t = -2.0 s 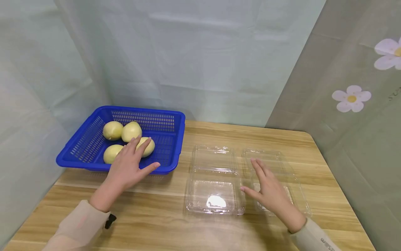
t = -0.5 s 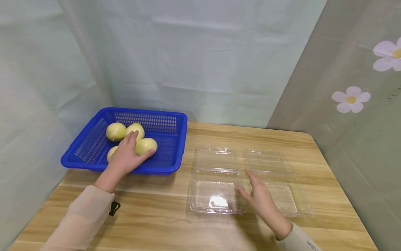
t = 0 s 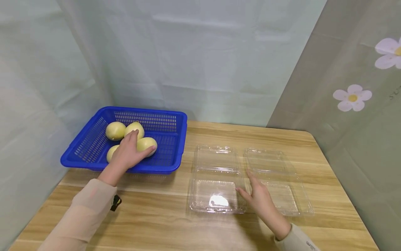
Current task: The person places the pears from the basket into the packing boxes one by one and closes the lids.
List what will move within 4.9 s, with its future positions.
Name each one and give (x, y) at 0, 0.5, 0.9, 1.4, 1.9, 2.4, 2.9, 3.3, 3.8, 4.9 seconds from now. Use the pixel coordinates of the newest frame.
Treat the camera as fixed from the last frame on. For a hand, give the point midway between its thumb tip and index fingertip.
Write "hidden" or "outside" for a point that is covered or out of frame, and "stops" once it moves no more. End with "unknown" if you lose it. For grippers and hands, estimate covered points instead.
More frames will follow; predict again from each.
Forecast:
left hand: (138, 138) (139, 140) (140, 140) (140, 141) (140, 144) (140, 146) (140, 147) (140, 147) (139, 147) (139, 144)

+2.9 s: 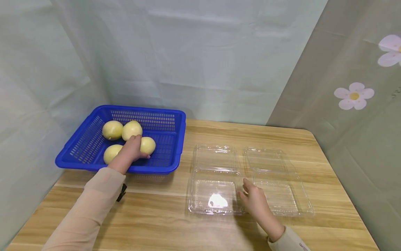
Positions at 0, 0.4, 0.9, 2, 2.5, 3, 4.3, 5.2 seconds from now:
yellow pear: (147, 145) (147, 145) (146, 145) (146, 142) (146, 135) (150, 131) (171, 140) (185, 154)
left hand: (138, 147) (138, 147) (137, 147) (136, 144) (137, 137) (140, 133) (163, 141) (177, 156)

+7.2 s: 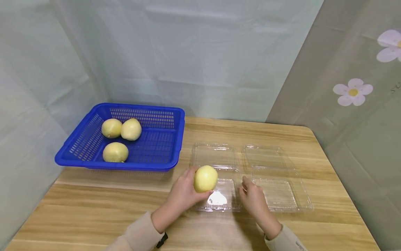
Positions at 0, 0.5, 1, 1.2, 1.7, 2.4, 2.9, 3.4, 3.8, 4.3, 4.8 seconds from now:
yellow pear: (206, 179) (207, 182) (208, 184) (208, 185) (208, 186) (209, 186) (209, 186) (210, 187) stops
left hand: (199, 181) (200, 185) (200, 188) (200, 188) (200, 190) (202, 188) (202, 187) (203, 187) (203, 185) (201, 180) (196, 174)

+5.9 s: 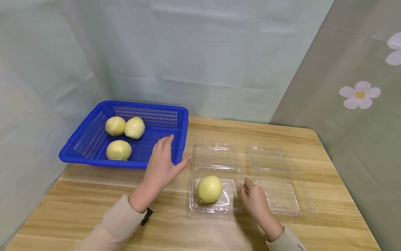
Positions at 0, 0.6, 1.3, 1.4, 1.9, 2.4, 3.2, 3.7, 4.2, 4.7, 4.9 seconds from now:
left hand: (174, 148) (155, 136) (136, 130) (133, 129) (123, 128) (115, 131) (116, 142) (115, 145) (114, 148) stops

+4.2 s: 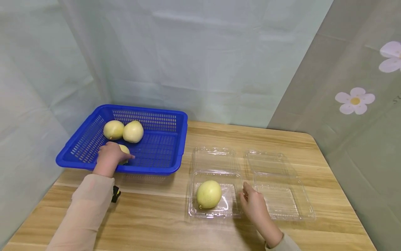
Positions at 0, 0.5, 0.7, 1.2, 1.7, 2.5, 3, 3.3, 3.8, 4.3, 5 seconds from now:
yellow pear: (122, 153) (124, 153) (124, 153) (125, 152) (125, 148) (124, 141) (135, 136) (141, 133) (155, 130) (172, 131) (179, 142)
left hand: (112, 152) (112, 153) (112, 154) (113, 152) (113, 148) (110, 142) (116, 135) (119, 131) (128, 129) (139, 127) (154, 135)

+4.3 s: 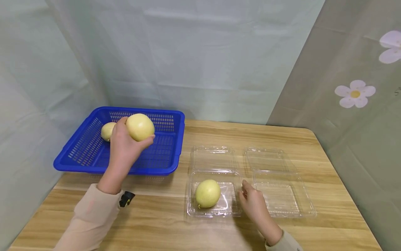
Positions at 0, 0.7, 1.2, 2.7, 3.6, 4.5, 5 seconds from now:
yellow pear: (140, 128) (157, 136) (172, 142) (209, 166) (224, 182) (230, 188) (228, 189)
left hand: (134, 128) (150, 136) (165, 143) (203, 167) (219, 183) (225, 190) (221, 190)

